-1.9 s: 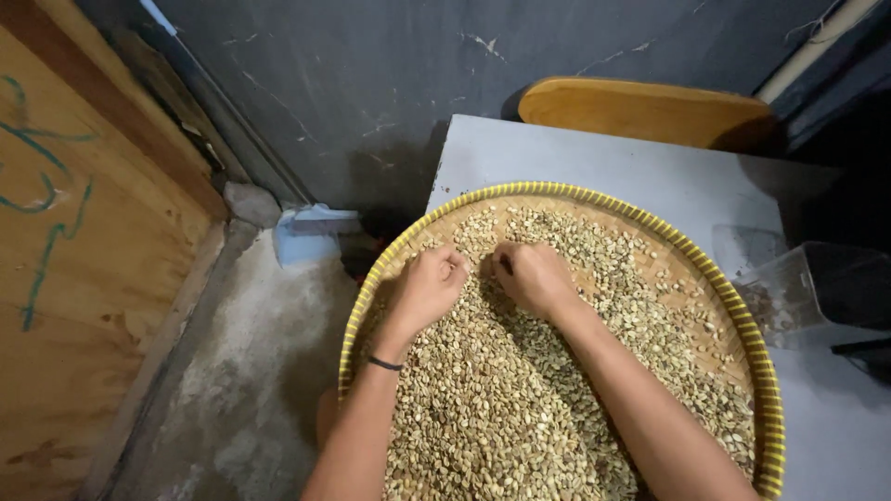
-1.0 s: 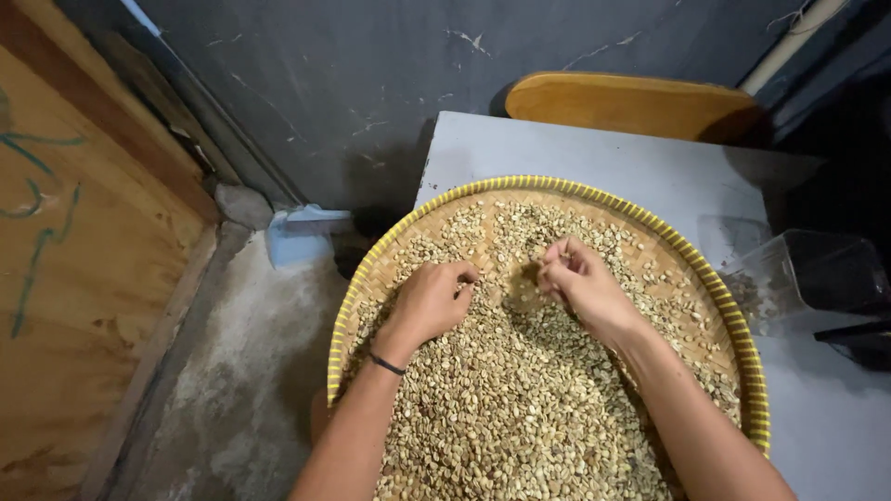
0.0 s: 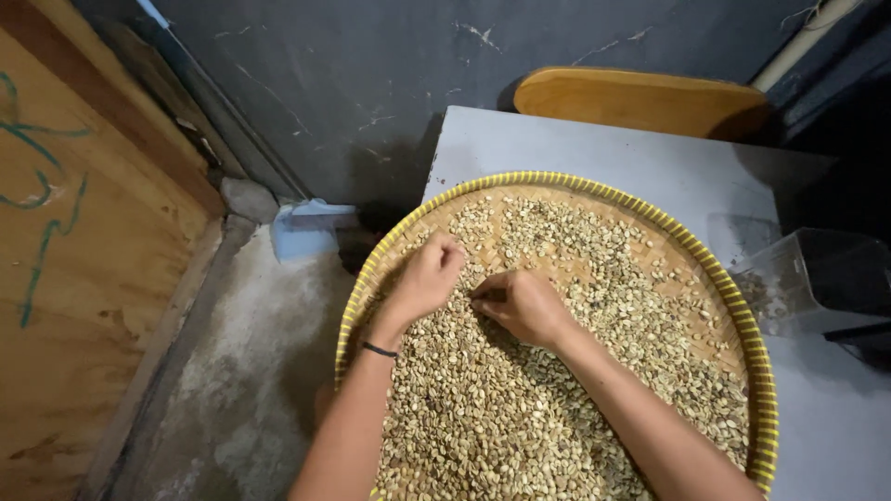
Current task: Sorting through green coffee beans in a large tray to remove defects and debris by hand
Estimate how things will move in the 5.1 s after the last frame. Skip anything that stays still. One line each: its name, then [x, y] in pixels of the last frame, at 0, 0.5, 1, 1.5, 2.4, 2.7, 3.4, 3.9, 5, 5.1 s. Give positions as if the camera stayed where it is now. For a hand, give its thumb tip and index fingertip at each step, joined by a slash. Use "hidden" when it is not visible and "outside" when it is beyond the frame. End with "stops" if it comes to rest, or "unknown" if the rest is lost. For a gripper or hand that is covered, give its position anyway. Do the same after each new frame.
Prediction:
left hand: [461, 255]/[458, 261] [455, 257]/[459, 255] [475, 298]/[487, 290] [487, 291]/[494, 290] [495, 292]/[490, 295] [479, 261]/[484, 269] [484, 306]/[491, 304] [493, 310]/[494, 315] [497, 309]/[506, 307] [497, 306]/[504, 306]
right hand: [480, 314]/[475, 305] [509, 297]/[515, 295] [570, 277]/[555, 280] [551, 277]/[534, 286] [550, 297]/[547, 294] [561, 272]/[554, 279] [527, 310]/[522, 303] [532, 315]/[521, 309] [569, 283]/[560, 273] [576, 282]/[553, 284]

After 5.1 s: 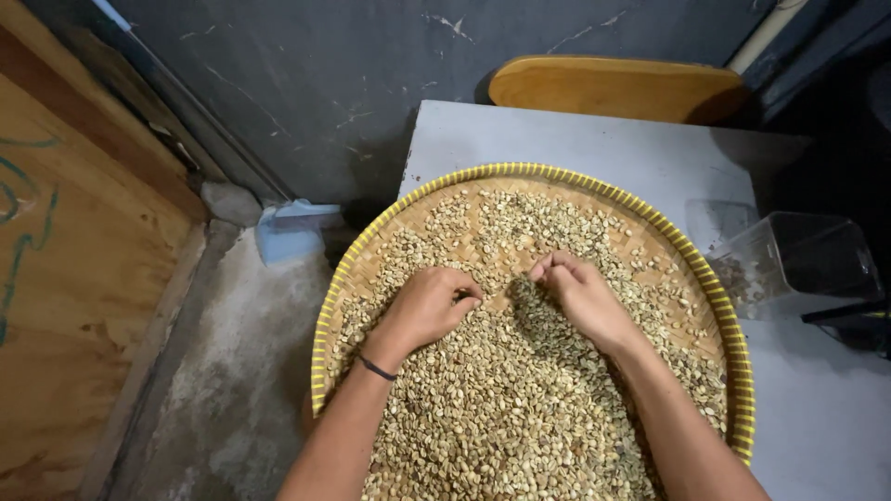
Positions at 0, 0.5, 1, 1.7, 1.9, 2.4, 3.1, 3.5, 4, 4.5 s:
left hand: [472, 305]/[480, 304] [461, 260]/[464, 267] [461, 264]/[471, 267] [470, 296]/[464, 295] [475, 288]/[469, 287] [465, 262]/[471, 259] [494, 317]/[501, 313] [503, 320]/[503, 321] [461, 248]/[465, 259] [485, 276]/[490, 279]
right hand: [551, 276]/[529, 279] [515, 317]/[510, 311] [528, 305]/[522, 313] [559, 297]/[544, 297] [543, 310]/[537, 303] [495, 345]/[493, 335] [561, 312]/[548, 297] [556, 296]/[548, 293] [550, 309]/[544, 301] [501, 324]/[493, 321]

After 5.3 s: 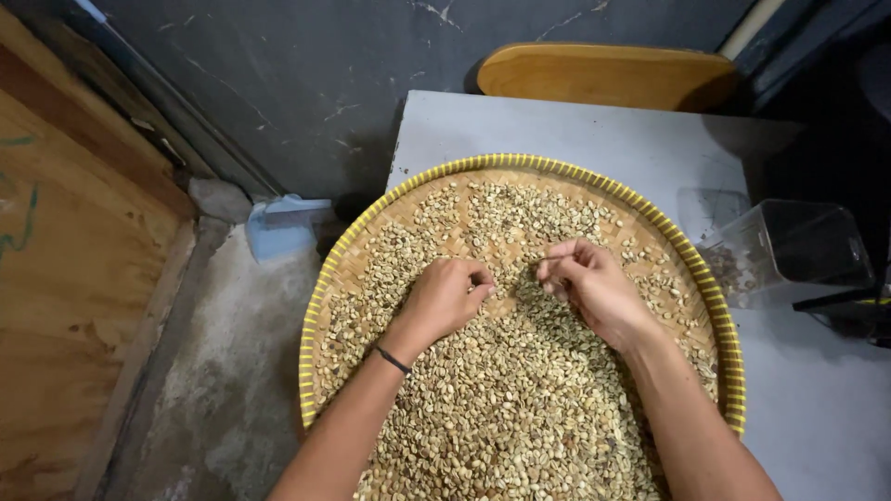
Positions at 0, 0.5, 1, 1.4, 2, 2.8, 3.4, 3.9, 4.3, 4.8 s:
handful of dark defective beans: hidden hidden hidden [454, 287] hidden hidden [466, 278] [513, 292] [552, 303] hidden
left hand: [486, 299]/[489, 298] [486, 302]/[487, 302] [470, 272]/[480, 276] [480, 260]/[484, 263] [487, 313]/[494, 316] [493, 311]/[488, 318] [467, 254]/[483, 258] [550, 281]/[558, 238] [503, 244]/[500, 216] [544, 326]/[532, 266]
right hand: [554, 266]/[549, 258] [509, 337]/[501, 339] [527, 311]/[518, 309] [545, 286]/[536, 287] [531, 299]/[517, 293] [528, 341]/[521, 339] [555, 278]/[542, 282] [552, 253]/[513, 271] [539, 267]/[528, 290] [771, 188]/[777, 246]

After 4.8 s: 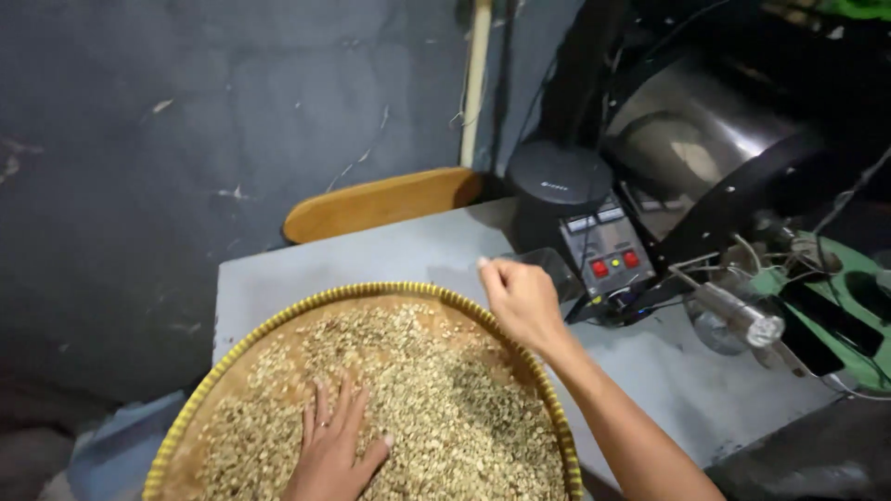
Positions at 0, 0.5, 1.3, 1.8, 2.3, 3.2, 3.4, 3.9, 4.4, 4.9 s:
pile of green coffee beans: [383, 438] [383, 438] [376, 478] stops
left hand: [392, 434]/[367, 382] [401, 428]/[376, 378] [351, 410]/[326, 370] [320, 396]/[306, 363] [402, 360]/[397, 319] [354, 424]/[327, 389] [355, 436]/[327, 396] [332, 412]/[344, 410] [331, 412]/[336, 410] [344, 411]/[343, 417]
right hand: [482, 262]/[506, 297] [527, 298]/[518, 279] [391, 389]/[411, 340] [342, 489]/[323, 453] [445, 351]/[423, 352] [375, 391]/[388, 339] [393, 409]/[400, 357] [374, 405]/[366, 403] [376, 422]/[372, 415] [397, 360]/[387, 356]

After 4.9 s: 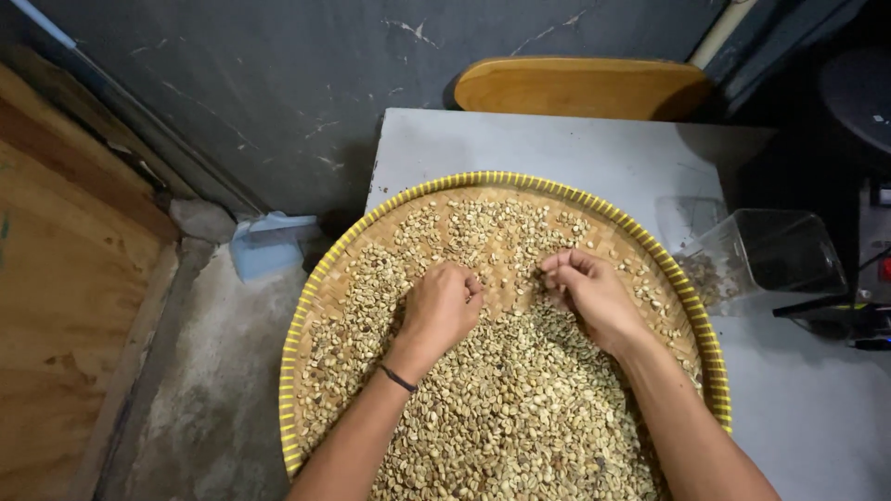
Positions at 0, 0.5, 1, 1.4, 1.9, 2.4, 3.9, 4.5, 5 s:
left hand: [478, 301]/[474, 306] [483, 308]/[471, 294] [484, 299]/[477, 307] [463, 272]/[463, 272] [471, 291]/[473, 308] [462, 319]/[460, 325] [486, 270]/[534, 276] [560, 327]/[540, 269] [520, 362]/[499, 301]
right hand: [555, 276]/[544, 267] [520, 297]/[506, 287] [515, 295]/[505, 290] [505, 304]/[506, 297] [531, 284]/[530, 288] [542, 294]/[520, 303] [575, 277]/[555, 271] [614, 276]/[630, 314] [767, 255]/[764, 237]

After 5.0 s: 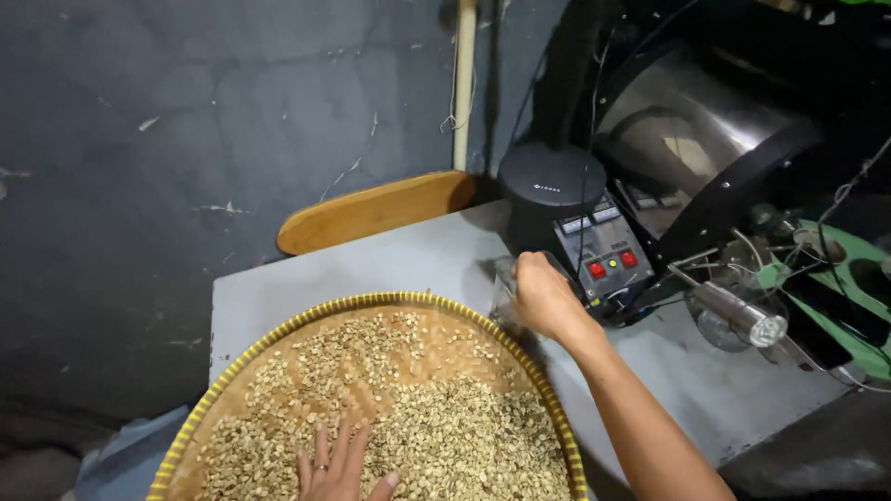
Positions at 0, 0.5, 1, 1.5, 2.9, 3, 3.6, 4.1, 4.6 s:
pile of green coffee beans: [383, 448] [383, 448] [381, 499] outside outside outside outside stops
left hand: [400, 469]/[367, 419] [434, 459]/[427, 414] outside outside [311, 443]/[324, 416] [295, 454]/[311, 427] [335, 426]/[337, 387] [334, 461]/[347, 439] [303, 486]/[315, 466]
right hand: [528, 296]/[523, 284] [522, 308]/[501, 294] outside outside [406, 399]/[390, 382] [419, 399]/[395, 395] [373, 418]/[358, 381] [384, 458]/[369, 448] [392, 445]/[385, 434]

